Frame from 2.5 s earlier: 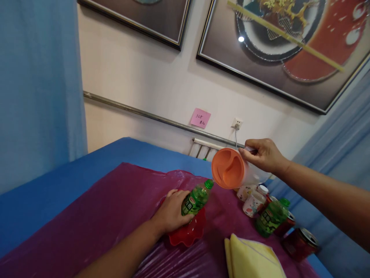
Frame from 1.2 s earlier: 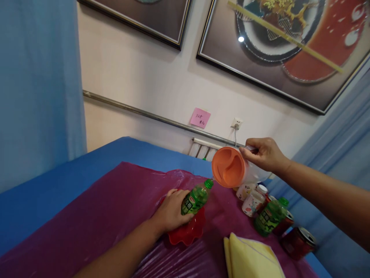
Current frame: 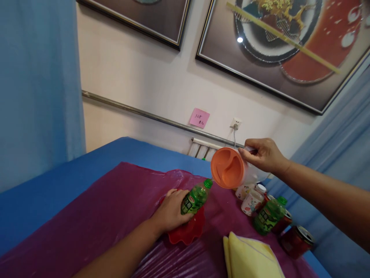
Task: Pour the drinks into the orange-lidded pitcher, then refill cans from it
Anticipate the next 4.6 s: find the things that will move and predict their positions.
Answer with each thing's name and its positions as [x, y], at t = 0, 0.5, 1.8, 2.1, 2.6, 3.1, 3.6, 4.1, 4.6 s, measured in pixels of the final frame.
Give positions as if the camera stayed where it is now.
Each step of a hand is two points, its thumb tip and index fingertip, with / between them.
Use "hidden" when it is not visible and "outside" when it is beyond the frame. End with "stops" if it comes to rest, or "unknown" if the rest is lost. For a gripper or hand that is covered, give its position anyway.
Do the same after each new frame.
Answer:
right hand: [240, 151]/[255, 157] [240, 151]/[254, 157] [241, 150]/[254, 156] [241, 150]/[255, 157] [240, 150]/[254, 156] [241, 151]/[254, 156] [239, 152]/[253, 157] [236, 152]/[250, 157] [233, 152]/[247, 155]

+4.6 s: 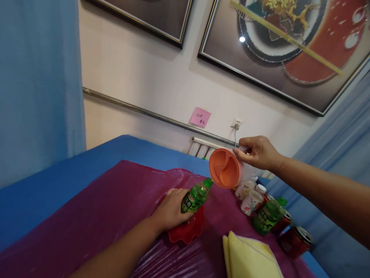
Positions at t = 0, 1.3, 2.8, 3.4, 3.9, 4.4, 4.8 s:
clear plastic pitcher: [244, 171] [241, 168] [241, 168] [241, 171] [234, 183] [231, 189] [233, 185]
orange pitcher lid: [225, 168] [222, 167] [221, 170] [222, 171] [239, 162] [240, 173] [242, 169]
green plastic bottle: [195, 198] [195, 198] [195, 199] [195, 200] [196, 197] [197, 186] [204, 189]
left hand: [192, 213]/[192, 199] [192, 213]/[193, 198] [191, 213]/[194, 199] [191, 214]/[194, 197] [190, 211]/[192, 194] [189, 198]/[185, 184] [190, 201]/[187, 184]
right hand: [235, 151]/[248, 155] [232, 149]/[246, 150] [229, 152]/[243, 153] [230, 154]/[244, 156] [258, 162]/[258, 175] [253, 185]/[246, 193] [237, 203]/[241, 192]

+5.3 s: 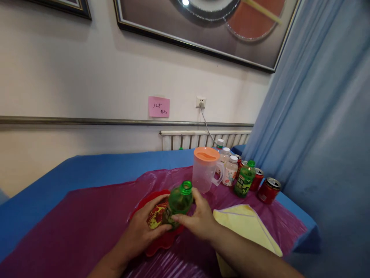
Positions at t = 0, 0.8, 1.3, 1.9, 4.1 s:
green plastic bottle: [179, 204] [260, 188] [260, 191] stops
left hand: [168, 222]/[166, 197] [157, 203]/[157, 197] [152, 204]/[157, 196] [121, 198]/[76, 181] [101, 210]/[95, 203]
right hand: [174, 214]/[178, 190] [254, 186]/[261, 182] [247, 214]/[248, 200] [207, 190]/[251, 169] [196, 211]/[203, 188]

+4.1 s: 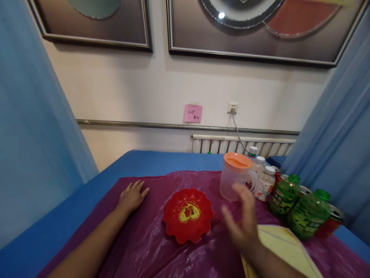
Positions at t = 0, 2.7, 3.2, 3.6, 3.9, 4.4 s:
right hand: [225, 209]/[233, 188] [307, 246]/[305, 237] unknown

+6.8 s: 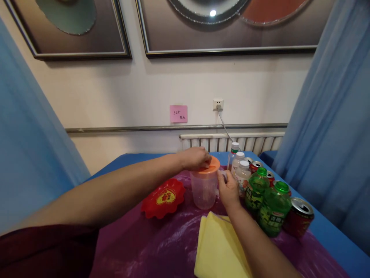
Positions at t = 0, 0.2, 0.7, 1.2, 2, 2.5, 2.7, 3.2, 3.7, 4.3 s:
orange pitcher lid: [208, 165] [205, 156] [135, 181] [123, 211] [127, 207] stops
red scalloped dish: [164, 198] [164, 198] [164, 198] [164, 198] [163, 198] [155, 168] [164, 151] [190, 145] [201, 142] [203, 145]
left hand: [207, 169]/[205, 169] [205, 154]/[204, 156] [138, 178]/[141, 175] [115, 225]/[105, 236] [147, 203]/[147, 200] [136, 170]/[138, 167] [145, 151]/[150, 149] [176, 138]/[179, 134] [187, 135]/[190, 126] [186, 142]/[192, 132]

